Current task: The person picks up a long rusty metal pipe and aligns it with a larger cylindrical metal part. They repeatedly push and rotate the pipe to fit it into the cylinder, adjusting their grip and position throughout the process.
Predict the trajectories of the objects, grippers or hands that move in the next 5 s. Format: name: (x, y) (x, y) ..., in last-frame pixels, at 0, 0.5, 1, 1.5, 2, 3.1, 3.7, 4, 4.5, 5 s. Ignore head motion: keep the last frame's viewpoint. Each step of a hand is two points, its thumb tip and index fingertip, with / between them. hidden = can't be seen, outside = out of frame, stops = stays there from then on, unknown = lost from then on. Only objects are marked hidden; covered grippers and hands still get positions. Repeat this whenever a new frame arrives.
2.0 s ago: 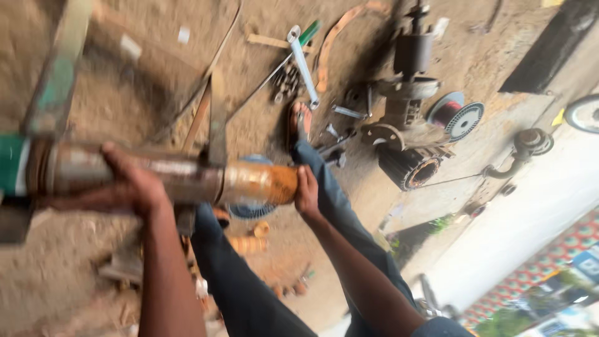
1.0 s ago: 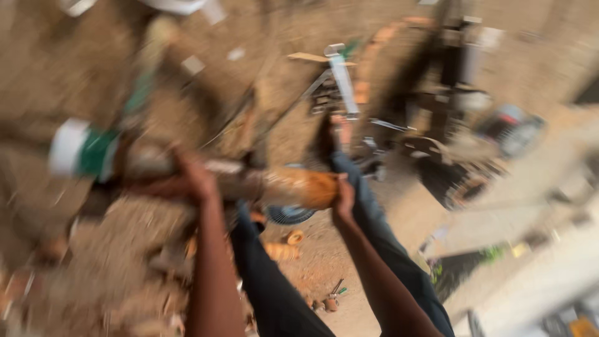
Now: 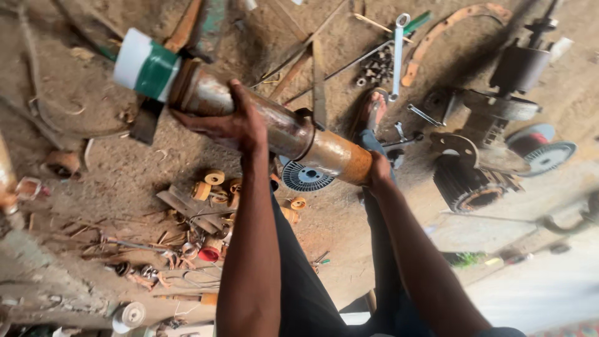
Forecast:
rusty metal pipe: (342, 157) (344, 155) (350, 162) (350, 154) (351, 163) (351, 160) (353, 157) (354, 158) (352, 155) (362, 160)
large metal cylinder with green and white end: (229, 103) (228, 102) (233, 107) (224, 102) (223, 108) (213, 103) (215, 98) (216, 100) (221, 95) (225, 99)
left hand: (232, 84)/(167, 111) (233, 84)/(169, 110) (235, 87)/(170, 114) (233, 82)/(168, 110) (235, 82)/(168, 107) (234, 80)/(170, 104) (234, 80)/(169, 102) (231, 82)/(170, 108) (238, 80)/(177, 102) (238, 79)/(173, 106)
right hand: (370, 150)/(356, 153) (386, 145)/(362, 145) (380, 139)/(356, 151) (372, 137)/(353, 153) (373, 143)/(352, 151) (382, 144)/(356, 151) (371, 143)/(353, 158) (387, 146)/(362, 147) (376, 143)/(354, 151) (378, 147)/(364, 152)

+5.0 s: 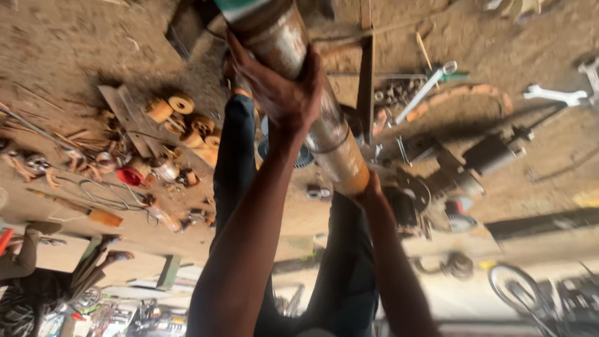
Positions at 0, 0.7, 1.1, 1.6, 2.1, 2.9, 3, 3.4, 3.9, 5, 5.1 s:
rusty metal pipe: (343, 167) (348, 163) (348, 166) (336, 150) (337, 155) (335, 154) (334, 160) (339, 156) (332, 165) (333, 137) (336, 132)
large metal cylinder with green and white end: (290, 61) (287, 63) (282, 72) (307, 90) (300, 87) (284, 72) (285, 76) (303, 83) (289, 83) (278, 32) (278, 22)
left hand: (313, 44)/(227, 33) (312, 47)/(224, 39) (312, 50)/(226, 41) (310, 46)/(265, 38) (305, 32)/(247, 23) (303, 39)/(212, 25) (303, 44)/(213, 31) (314, 39)/(240, 23) (304, 51)/(220, 40) (304, 9)/(216, 10) (305, 4)/(216, 6)
right hand: (365, 164)/(349, 160) (370, 167)/(360, 160) (371, 156)/(358, 161) (326, 180)/(357, 142) (329, 182)/(361, 141) (327, 180)/(362, 148) (327, 179)/(361, 148) (349, 193)/(341, 142) (323, 178)/(358, 154) (325, 161)/(360, 128) (329, 161)/(363, 123)

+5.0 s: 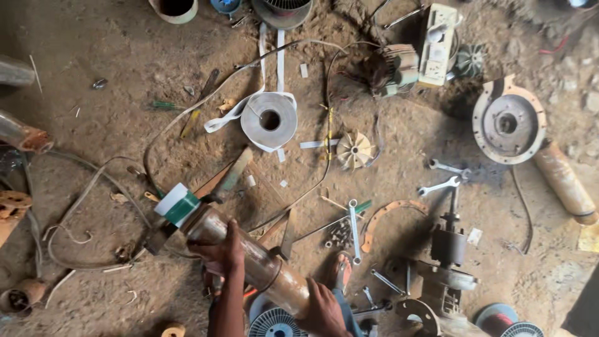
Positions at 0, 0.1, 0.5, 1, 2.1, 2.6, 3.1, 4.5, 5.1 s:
rusty metal pipe: (293, 291) (292, 285) (289, 280) (286, 280) (294, 286) (295, 300) (300, 306) (292, 289) (299, 285)
large metal cylinder with green and white end: (223, 235) (221, 230) (213, 231) (215, 229) (218, 233) (221, 244) (222, 252) (223, 237) (241, 222)
left hand: (232, 218)/(186, 239) (232, 216)/(186, 237) (229, 224)/(184, 244) (227, 220)/(182, 242) (229, 219)/(184, 236) (234, 232)/(189, 249) (236, 234)/(189, 254) (232, 238)/(191, 241) (259, 227)/(221, 228)
right hand: (297, 316)/(309, 274) (297, 313)/(308, 268) (304, 315)/(298, 272) (288, 288)/(306, 254) (307, 314)/(308, 275) (301, 329)/(314, 292) (311, 335)/(314, 286) (300, 331)/(312, 281) (300, 323)/(320, 278)

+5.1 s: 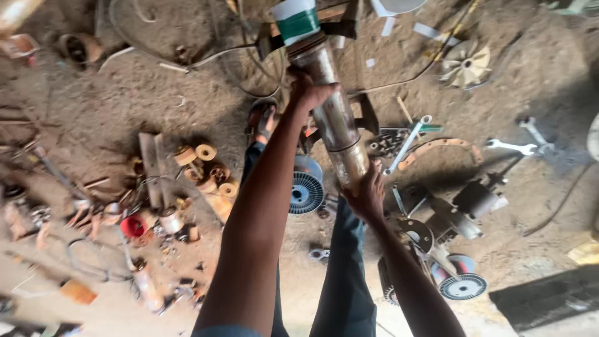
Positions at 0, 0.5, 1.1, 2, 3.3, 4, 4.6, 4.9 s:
large metal cylinder with green and white end: (320, 80) (315, 84) (310, 87) (313, 84) (311, 83) (309, 86) (315, 83) (307, 82)
left hand: (339, 93)/(294, 77) (330, 95)/(290, 76) (329, 98)/(281, 81) (329, 95)/(287, 80) (327, 94)/(290, 82) (327, 95)/(296, 82) (324, 90)/(287, 82) (317, 87)/(288, 76)

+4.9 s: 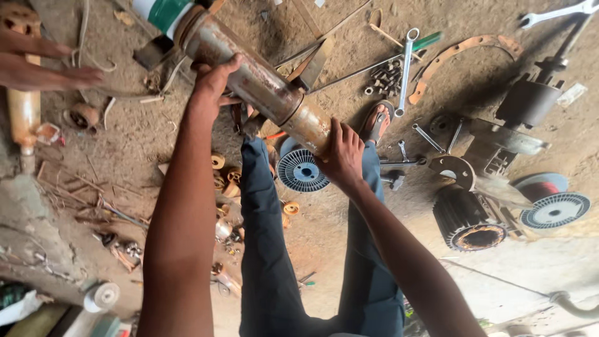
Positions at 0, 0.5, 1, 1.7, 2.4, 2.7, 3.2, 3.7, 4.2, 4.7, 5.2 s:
rusty metal pipe: (313, 126) (310, 124) (310, 122) (316, 125) (314, 128) (315, 128) (311, 124) (311, 133) (311, 128) (311, 142) (304, 130)
large metal cylinder with green and white end: (225, 56) (226, 53) (241, 55) stops
left hand: (242, 56)/(218, 57) (282, 88)/(238, 42) (287, 134)/(272, 117) (308, 155)/(306, 151) (313, 145)/(299, 138) (287, 140)/(295, 137) (290, 124)/(311, 118) (286, 131)/(303, 122) (287, 128)/(303, 122) (284, 144)/(298, 138) (285, 129)/(303, 120)
right hand: (317, 156)/(337, 115) (313, 152)/(334, 113) (314, 156)/(333, 116) (317, 156)/(338, 115) (316, 156)/(337, 118) (315, 157)/(337, 117) (331, 126)/(339, 122) (333, 115)/(334, 127) (323, 127)/(333, 117) (328, 108)/(329, 120) (323, 122)/(330, 116)

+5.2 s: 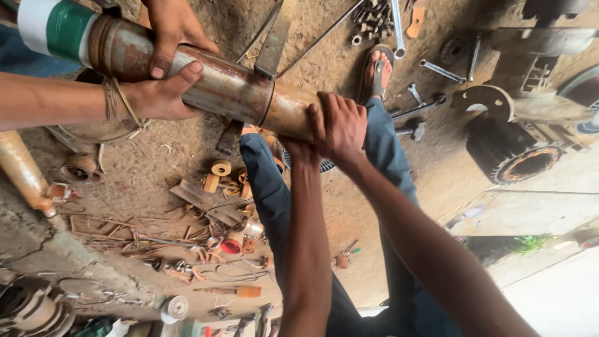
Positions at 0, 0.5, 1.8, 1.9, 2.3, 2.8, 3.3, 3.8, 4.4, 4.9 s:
rusty metal pipe: (299, 114) (305, 114) (299, 108) (302, 111) (313, 130) (312, 115) (302, 98) (317, 114) (303, 104) (305, 118)
left hand: (279, 118)/(297, 100) (272, 138)/(288, 121) (293, 112)/(305, 98) (291, 128)/(304, 110) (289, 133)/(306, 116) (290, 126)/(313, 106) (283, 106)/(308, 85) (290, 134)/(309, 115) (293, 102)/(310, 88) (280, 142)/(306, 127)
right hand: (313, 104)/(320, 91) (316, 75)/(324, 82) (320, 96)/(327, 92) (320, 88)/(327, 97) (323, 111)/(335, 96) (324, 88)/(331, 95) (318, 102)/(327, 82) (325, 77)/(334, 92) (318, 101)/(327, 86) (327, 68)/(338, 74)

